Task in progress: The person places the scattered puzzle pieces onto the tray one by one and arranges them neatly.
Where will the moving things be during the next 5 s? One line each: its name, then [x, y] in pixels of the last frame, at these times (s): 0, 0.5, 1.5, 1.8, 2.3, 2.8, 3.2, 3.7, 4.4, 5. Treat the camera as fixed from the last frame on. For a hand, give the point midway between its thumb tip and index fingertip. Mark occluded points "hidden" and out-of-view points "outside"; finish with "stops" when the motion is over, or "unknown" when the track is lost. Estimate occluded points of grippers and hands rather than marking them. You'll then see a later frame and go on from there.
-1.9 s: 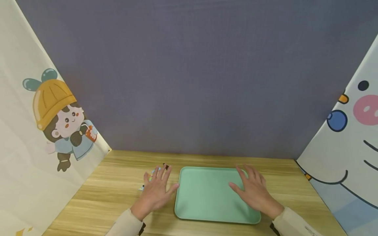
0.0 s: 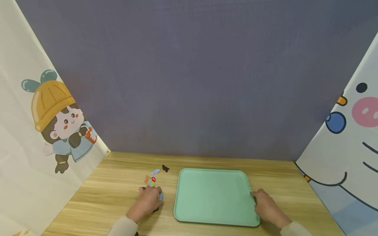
light blue strip puzzle piece: [162, 196] [162, 196] [173, 184] [177, 181] [184, 179] [188, 180] [189, 179] [187, 180] stops
left hand: [164, 201] [161, 200] [174, 187] [178, 184] [185, 183] [187, 183] [188, 183] [186, 180] [170, 182] [156, 189]

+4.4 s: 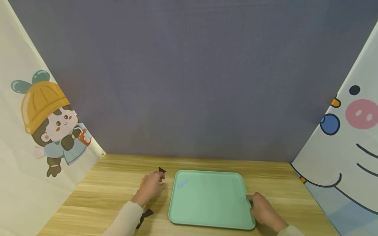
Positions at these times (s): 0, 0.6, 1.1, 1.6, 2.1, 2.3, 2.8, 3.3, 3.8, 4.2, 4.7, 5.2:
small blue puzzle piece with black back: hidden hidden hidden [139, 194] [137, 194] [137, 193] [141, 186] [158, 179] [173, 175] [178, 177] [180, 182] [180, 184]
left hand: [166, 184] [152, 192] [148, 195] [140, 195] [138, 195] [138, 194] [142, 189] [159, 185] [173, 183] [178, 180] [180, 185] [180, 186]

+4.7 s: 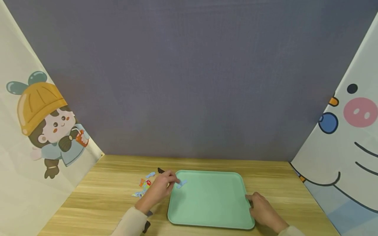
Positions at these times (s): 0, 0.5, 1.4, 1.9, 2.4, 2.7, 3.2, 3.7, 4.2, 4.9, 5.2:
small blue puzzle piece with black back: [178, 182] [179, 184] [188, 182] [190, 187] [192, 182] [192, 181] [193, 179] [195, 179] [191, 178] stops
left hand: [179, 185] [179, 187] [186, 184] [188, 191] [190, 186] [189, 185] [190, 182] [193, 183] [185, 180] [156, 176] [150, 181]

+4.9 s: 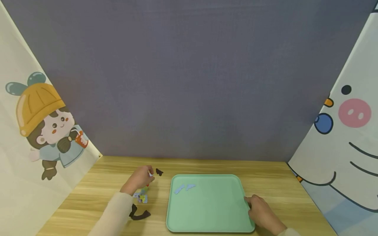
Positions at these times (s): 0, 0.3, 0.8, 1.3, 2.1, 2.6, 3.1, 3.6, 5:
red and green puzzle piece: [147, 186] [147, 186] [147, 186] [147, 184] [147, 181] [149, 179] [157, 171] [176, 173] [194, 181]
left hand: [154, 179] [148, 184] [146, 191] [145, 190] [144, 183] [147, 182] [157, 176] [175, 178] [191, 184]
right hand: [251, 208] [251, 207] [251, 208] [251, 207] [247, 200] stops

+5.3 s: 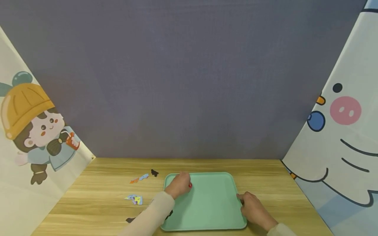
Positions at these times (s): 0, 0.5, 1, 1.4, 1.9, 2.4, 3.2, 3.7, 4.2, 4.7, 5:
blue and yellow puzzle piece: [135, 199] [135, 199] [135, 199] [135, 199] [135, 199] [136, 200] [138, 196] [153, 189] [171, 201] [179, 203] [180, 203]
left hand: [188, 188] [184, 186] [165, 190] [150, 198] [142, 205] [135, 203] [134, 197] [149, 194] [167, 207] [174, 210] [175, 210]

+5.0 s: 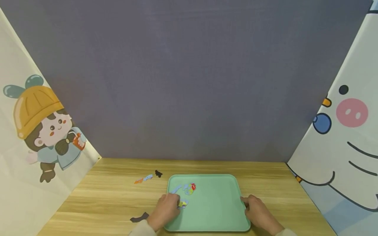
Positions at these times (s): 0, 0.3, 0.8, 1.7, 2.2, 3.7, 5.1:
long curved blue puzzle piece with black back: [140, 218] [140, 218] [140, 218] [139, 215] [141, 213] [148, 205] [192, 207]
left hand: [178, 211] [174, 206] [153, 208] [143, 217] [143, 214] [151, 208] [191, 211]

